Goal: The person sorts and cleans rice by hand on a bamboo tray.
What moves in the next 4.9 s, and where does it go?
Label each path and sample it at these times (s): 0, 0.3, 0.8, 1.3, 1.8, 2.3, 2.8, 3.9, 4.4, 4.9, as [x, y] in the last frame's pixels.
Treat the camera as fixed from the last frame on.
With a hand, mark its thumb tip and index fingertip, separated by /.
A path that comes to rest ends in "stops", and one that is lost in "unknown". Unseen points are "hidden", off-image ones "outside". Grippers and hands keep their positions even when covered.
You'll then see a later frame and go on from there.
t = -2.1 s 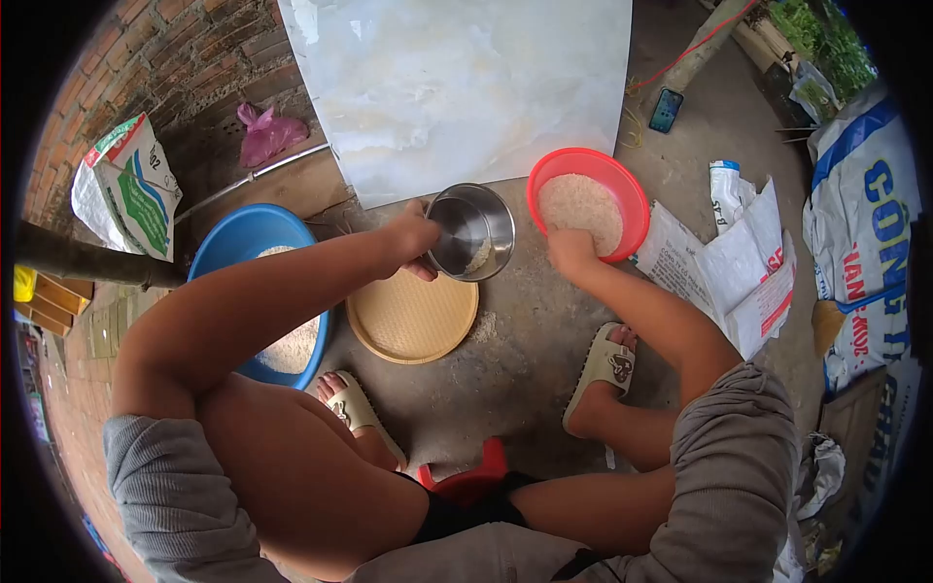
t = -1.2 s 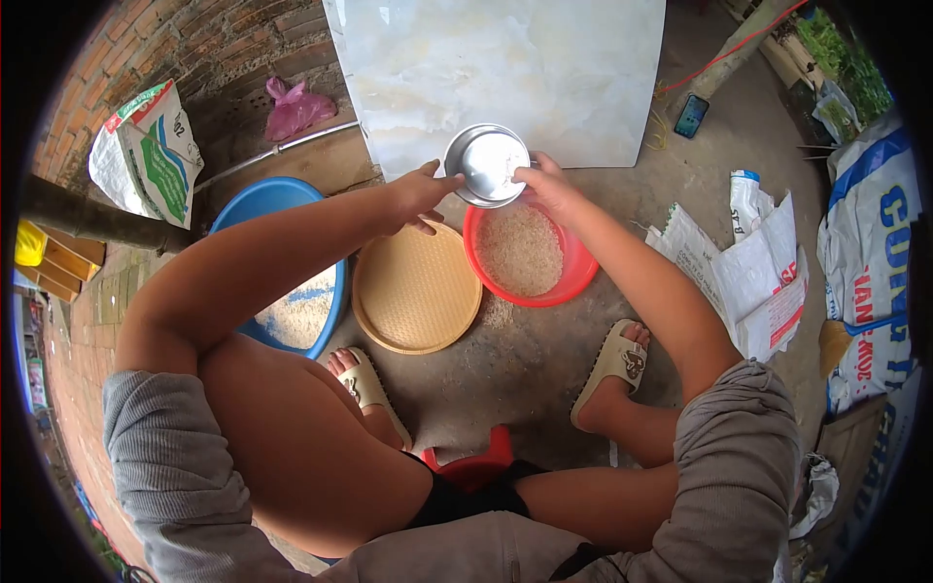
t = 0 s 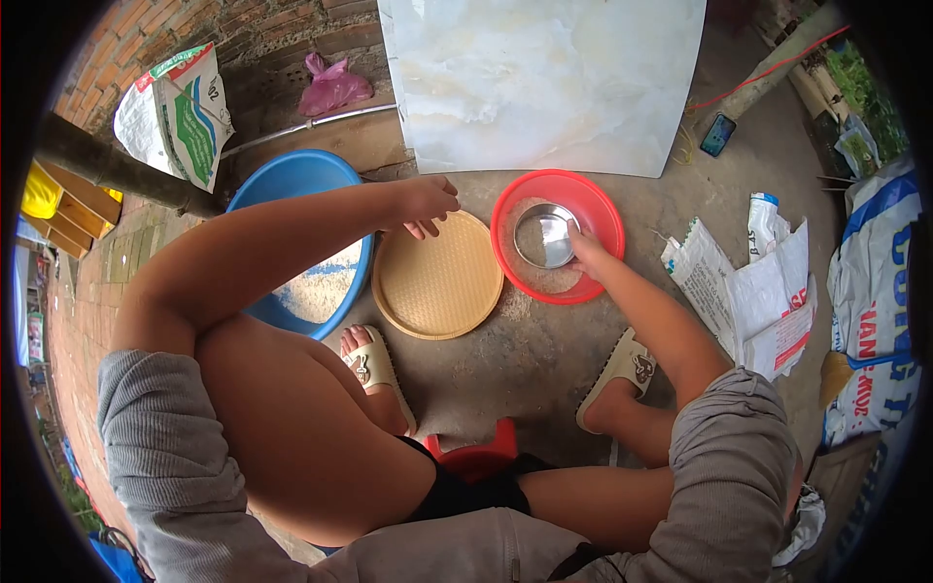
small steel cup: [547, 236] [560, 209] [486, 209] [440, 233] [395, 232] [395, 231] [395, 229] [355, 279] [357, 288] [403, 272]
red plastic basin of rice: [557, 236] [557, 236] [557, 236] [556, 233] [578, 218] stops
left hand: [457, 207]/[450, 194] [462, 205]/[451, 196] [474, 205]/[446, 177] [446, 219]/[421, 200] [422, 222]/[403, 184] [426, 225]/[400, 189] [431, 217]/[409, 191] [408, 215]/[381, 206] [393, 222]/[387, 192] [393, 228]/[393, 198]
right hand: [567, 218]/[567, 227] [584, 201]/[574, 215] [519, 189]/[505, 207] [499, 300]/[496, 277] [529, 283]/[547, 276] [529, 282]/[544, 275] [528, 280]/[540, 275] [522, 275]/[532, 271] [491, 267]/[513, 263] [456, 219]/[448, 219]

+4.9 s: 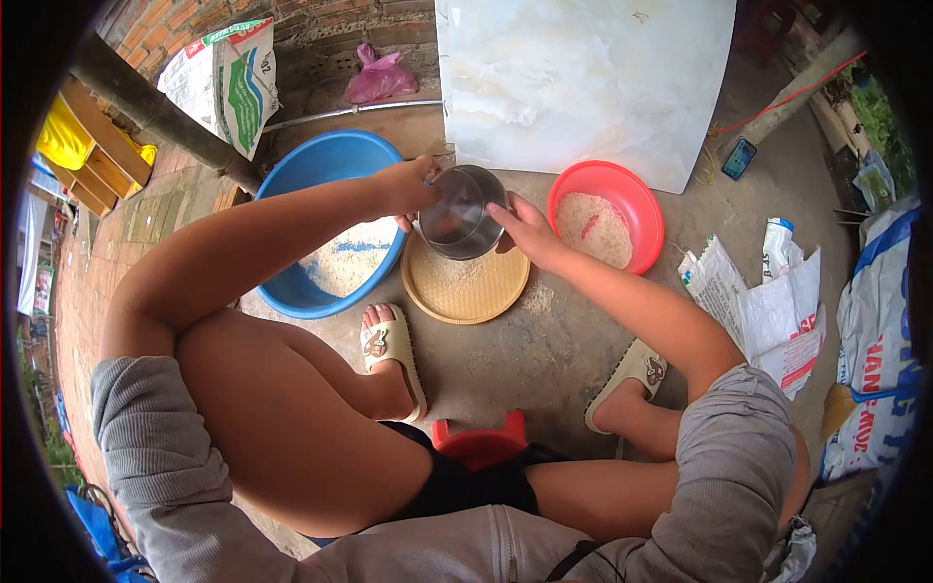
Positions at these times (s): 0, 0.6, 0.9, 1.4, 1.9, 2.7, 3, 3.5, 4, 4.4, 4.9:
small steel cup: [462, 213] [617, 209] [638, 207] stops
red plastic basin of rice: [606, 220] [606, 220] [603, 219] [635, 221] stops
round bamboo tray: [465, 262] [465, 262] [465, 262] [465, 262] [465, 261] [500, 240] [488, 201] [542, 147] [658, 123] [659, 104] [599, 72]
left hand: [439, 198]/[440, 175] [433, 222]/[456, 176] [429, 216]/[452, 170] [430, 224]/[452, 181] [424, 228]/[444, 190] [410, 227]/[429, 191] [390, 164]/[378, 157] [460, 104]/[464, 125] [564, 44]/[564, 64] [536, 32]/[530, 48] [477, 13]/[483, 28]
right hand: [497, 199]/[487, 201] [636, 219]/[637, 218] [553, 246]/[547, 229] [542, 261]/[555, 262] [519, 260]/[519, 267] [564, 225]/[555, 230] [567, 177]/[552, 182] [642, 134]/[628, 150] [763, 158]/[741, 160] [755, 123]/[740, 122] [724, 62]/[709, 71]

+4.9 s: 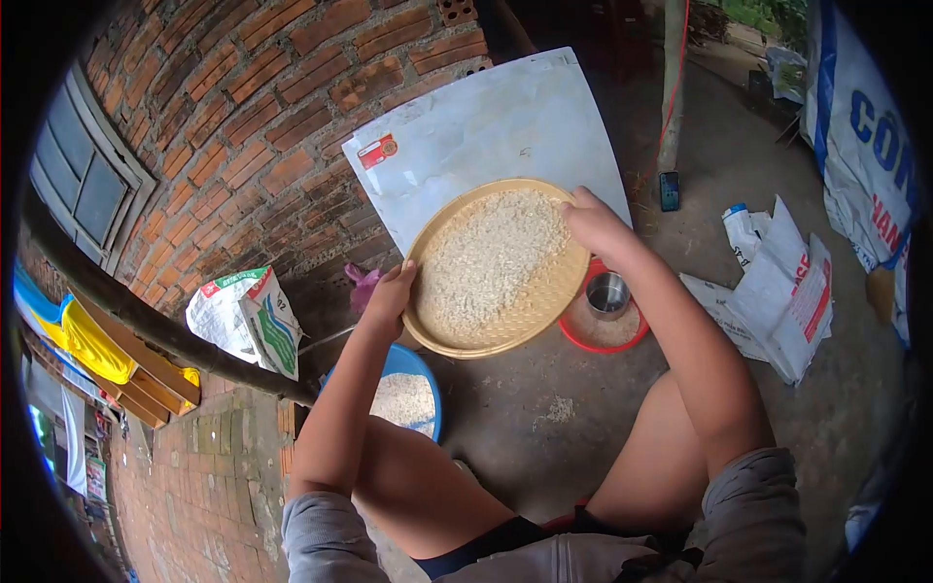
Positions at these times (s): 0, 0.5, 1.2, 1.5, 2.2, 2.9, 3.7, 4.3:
round bamboo tray: [496, 268] [487, 260] [481, 256] [495, 253] [506, 257] [504, 271] [485, 265] [460, 269]
left hand: [411, 262]/[421, 263] [409, 257]/[428, 262] [415, 249]/[434, 254] [408, 239]/[425, 246] [430, 254]/[445, 259] [429, 262]/[447, 262] [399, 255]/[413, 255] [384, 254]/[398, 257]
right hand: [564, 203]/[562, 211] [554, 202]/[557, 204] [565, 200]/[574, 199] [565, 199]/[564, 209] [574, 204]/[568, 216] [578, 217]/[569, 224] [555, 209]/[543, 217] [549, 211]/[541, 215]

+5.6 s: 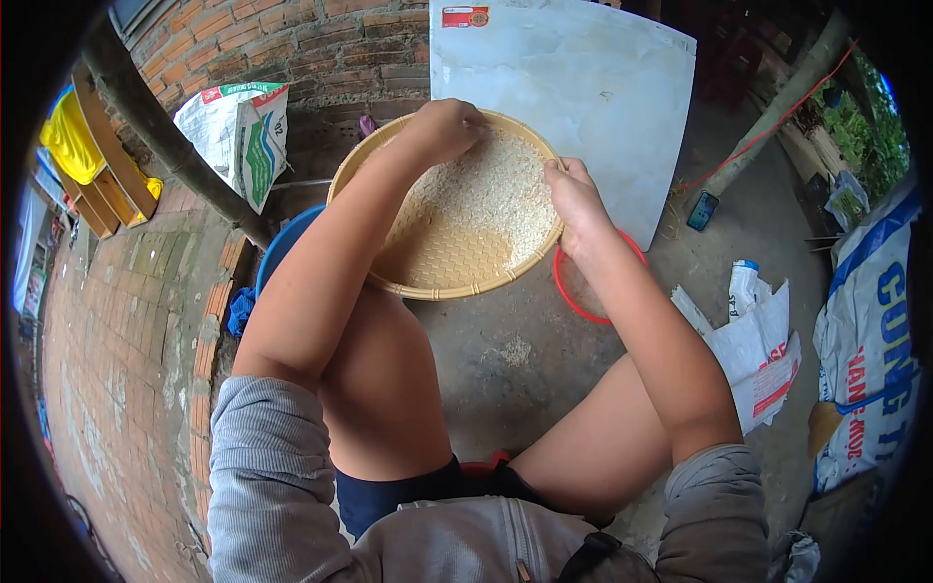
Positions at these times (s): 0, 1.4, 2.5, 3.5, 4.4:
round bamboo tray: [449, 204] [427, 181] [454, 161] [697, 174] [698, 199]
left hand: [478, 130]/[480, 121] [450, 167]/[463, 159] [450, 114]/[440, 130] [637, 185]/[638, 192] [601, 272]/[604, 253]
right hand: [549, 161]/[545, 165] [520, 154]/[503, 158] [544, 137]/[526, 139] [746, 201]/[751, 199] [751, 234]/[747, 223]

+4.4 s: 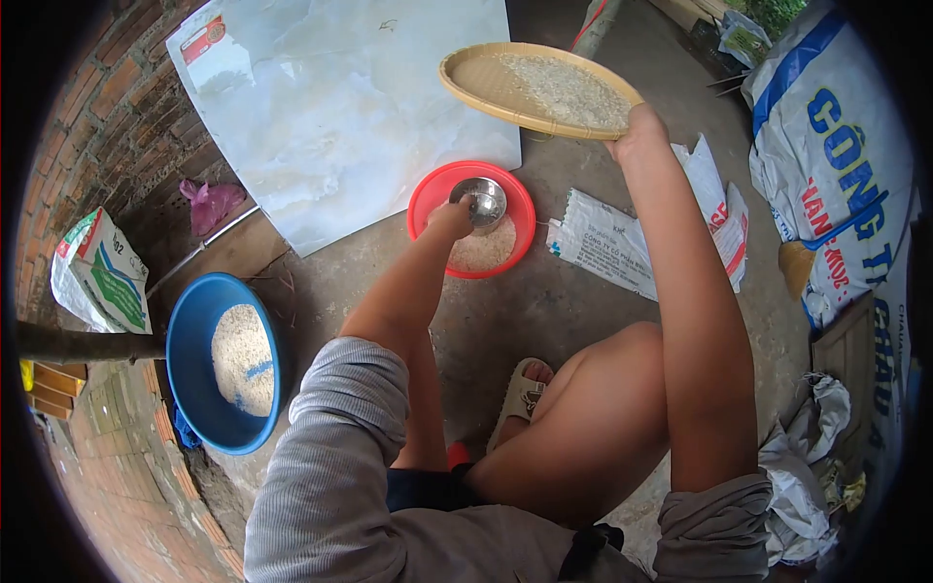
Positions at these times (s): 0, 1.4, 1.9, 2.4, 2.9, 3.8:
small steel cup: [478, 204] [293, 276] [295, 294] [290, 288] stops
round bamboo tray: [542, 92] [266, 151] [297, 224] [334, 260] [360, 293] [378, 340]
left hand: [466, 221]/[463, 197] [296, 300]/[289, 298] [310, 325]/[287, 316] [329, 348]/[306, 344] [284, 312]/[306, 293] [326, 342]/[334, 340]
right hand: [633, 108]/[622, 97] [343, 119]/[382, 109] [355, 175]/[364, 174] [382, 204]/[394, 206] [405, 235]/[410, 234] [419, 317]/[438, 312]

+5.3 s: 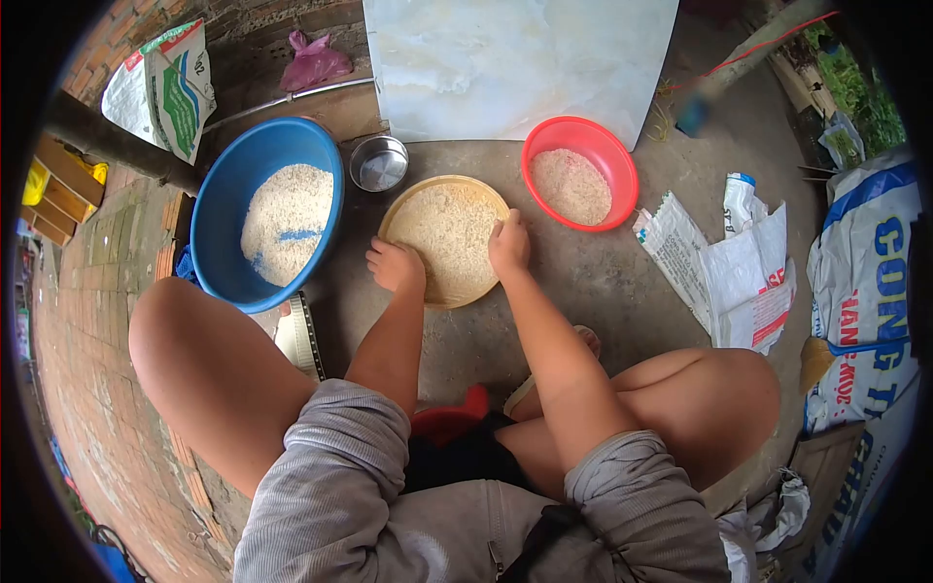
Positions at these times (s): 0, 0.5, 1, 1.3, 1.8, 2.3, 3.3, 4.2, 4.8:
round bamboo tray: [445, 242] [423, 244] [442, 247] [452, 249] stops
left hand: [395, 245]/[375, 238] [376, 241]/[356, 233] [391, 245]/[371, 233] [403, 249]/[384, 238] [442, 226]/[432, 203] [471, 258]/[470, 246] [502, 234]/[498, 231] [489, 232]/[483, 222] [491, 238]/[489, 233]
right hand: [498, 222]/[511, 219] [487, 232]/[495, 229] [503, 247]/[509, 239] [512, 252]/[519, 233] [507, 253]/[519, 235] [505, 247]/[520, 240] [511, 227]/[498, 224] [512, 234]/[497, 230] [509, 235]/[499, 234]

